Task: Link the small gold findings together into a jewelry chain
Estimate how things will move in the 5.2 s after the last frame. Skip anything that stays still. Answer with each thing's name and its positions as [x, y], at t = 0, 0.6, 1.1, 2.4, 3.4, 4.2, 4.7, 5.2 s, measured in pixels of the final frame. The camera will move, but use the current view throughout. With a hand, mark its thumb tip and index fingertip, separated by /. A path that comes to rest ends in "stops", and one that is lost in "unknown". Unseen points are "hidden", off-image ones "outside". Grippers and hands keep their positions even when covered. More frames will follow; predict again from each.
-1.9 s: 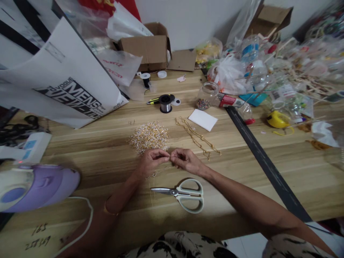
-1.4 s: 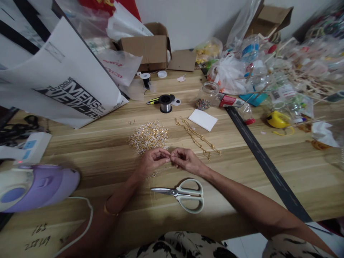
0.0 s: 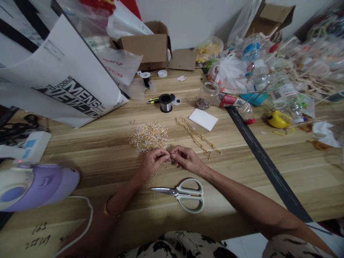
thin partly assembled jewelry chain: [170, 156] [170, 156] [170, 156] [169, 155] [170, 155] [177, 152] [174, 152] [174, 151]
left hand: [170, 157]/[170, 158] [171, 158]/[171, 160] [170, 156]/[170, 159] [168, 154]/[167, 157] [169, 156]/[169, 156] [160, 152]/[161, 152] [162, 151]/[164, 152] [166, 153]/[168, 155]
right hand: [172, 156]/[172, 158] [171, 160]/[169, 153] [171, 161]/[169, 156] [170, 167]/[168, 160] [172, 157]/[172, 158] [178, 149]/[179, 151] [174, 152]/[176, 155] [175, 151]/[176, 154]

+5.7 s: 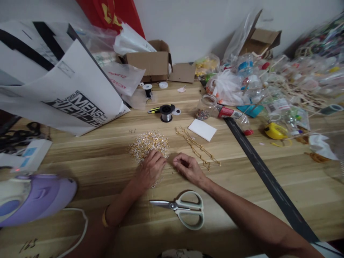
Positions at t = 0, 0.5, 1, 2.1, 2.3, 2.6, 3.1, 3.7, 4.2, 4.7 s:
thin partly assembled jewelry chain: [173, 163] [171, 163] [165, 161] [166, 162] [166, 162] [166, 162] [166, 162] [166, 162] [166, 163] [165, 165]
left hand: [166, 163]/[167, 165] [164, 159]/[163, 161] [162, 161]/[162, 157] [165, 163]/[166, 162] [165, 164]/[166, 162] [165, 164]/[166, 163] [165, 164]/[166, 163] [165, 165]/[166, 163] [165, 166]/[165, 163] [165, 165]/[164, 165]
right hand: [174, 163]/[175, 166] [172, 164]/[173, 166] [167, 162]/[167, 162] [168, 165]/[169, 167] [168, 165]/[169, 167] [168, 164]/[169, 167] [168, 164]/[169, 167] [168, 164]/[168, 167] [166, 166]/[167, 164] [166, 167]/[167, 165]

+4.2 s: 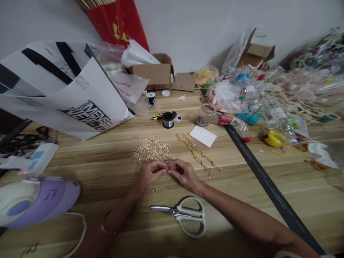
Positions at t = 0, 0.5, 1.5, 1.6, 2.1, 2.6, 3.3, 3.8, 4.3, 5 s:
thin partly assembled jewelry chain: [168, 168] [167, 170] [168, 170] [168, 169] [168, 169] [170, 168] [170, 167] [168, 169] [168, 168] [174, 161]
left hand: [167, 171]/[166, 168] [167, 170]/[166, 169] [167, 170]/[166, 171] [167, 170]/[166, 171] [167, 170]/[167, 172] [166, 169]/[165, 171] [166, 168]/[165, 171] [167, 170]/[166, 172] [165, 168]/[165, 171] [163, 165]/[164, 166]
right hand: [168, 171]/[168, 169] [168, 172]/[168, 170] [168, 172]/[168, 170] [169, 171]/[168, 170] [169, 171]/[169, 169] [172, 168]/[174, 171] [172, 167]/[171, 171] [169, 172]/[168, 172] [170, 170]/[168, 171] [174, 162]/[175, 163]

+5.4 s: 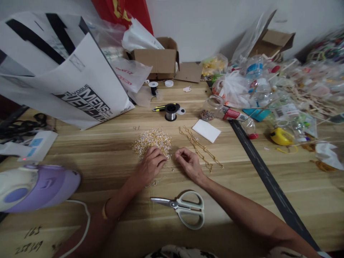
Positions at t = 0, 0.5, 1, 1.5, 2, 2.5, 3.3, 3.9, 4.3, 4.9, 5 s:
left hand: [167, 161]/[168, 163] [165, 159]/[166, 161] [163, 159]/[166, 161] [166, 158]/[169, 160] [171, 160]/[169, 163] [170, 159]/[169, 161] [172, 159]/[171, 161] [169, 158]/[168, 160] [165, 157]/[163, 158] [165, 157]/[166, 154] [164, 157]/[165, 153]

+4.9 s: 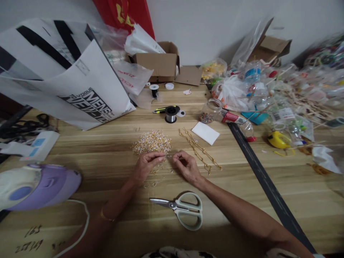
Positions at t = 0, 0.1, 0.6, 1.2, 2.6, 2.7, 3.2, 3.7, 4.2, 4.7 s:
thin partly assembled jewelry chain: [173, 158] [172, 158] [172, 158] [171, 159] [170, 162] stops
left hand: [164, 159]/[165, 155] [164, 159]/[165, 155] [164, 159]/[165, 156] [165, 160]/[166, 158] [169, 164]/[168, 162] [168, 164]/[168, 162] [169, 165]/[169, 162] [170, 166]/[169, 162] [169, 166]/[168, 165] [167, 162]/[167, 164]
right hand: [174, 160]/[174, 162] [174, 160]/[174, 162] [174, 160]/[174, 162] [173, 161]/[173, 163] [172, 164]/[171, 166] [172, 164]/[171, 166] [172, 164]/[171, 166] [171, 164]/[171, 166] stops

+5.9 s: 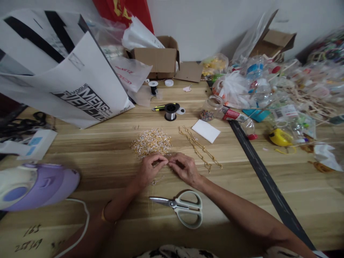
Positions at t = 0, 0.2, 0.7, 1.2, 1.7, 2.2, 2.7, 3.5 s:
thin partly assembled jewelry chain: [168, 162] [169, 161] [175, 155] stops
left hand: [167, 161]/[167, 164] [167, 160]/[167, 163] [160, 152]/[162, 154] [162, 155]/[166, 155] [159, 152]/[162, 153] [157, 157]/[157, 160] [155, 163]/[152, 168] [162, 156]/[161, 159]
right hand: [170, 164]/[169, 164] [171, 163]/[169, 164] [176, 156]/[175, 158] stops

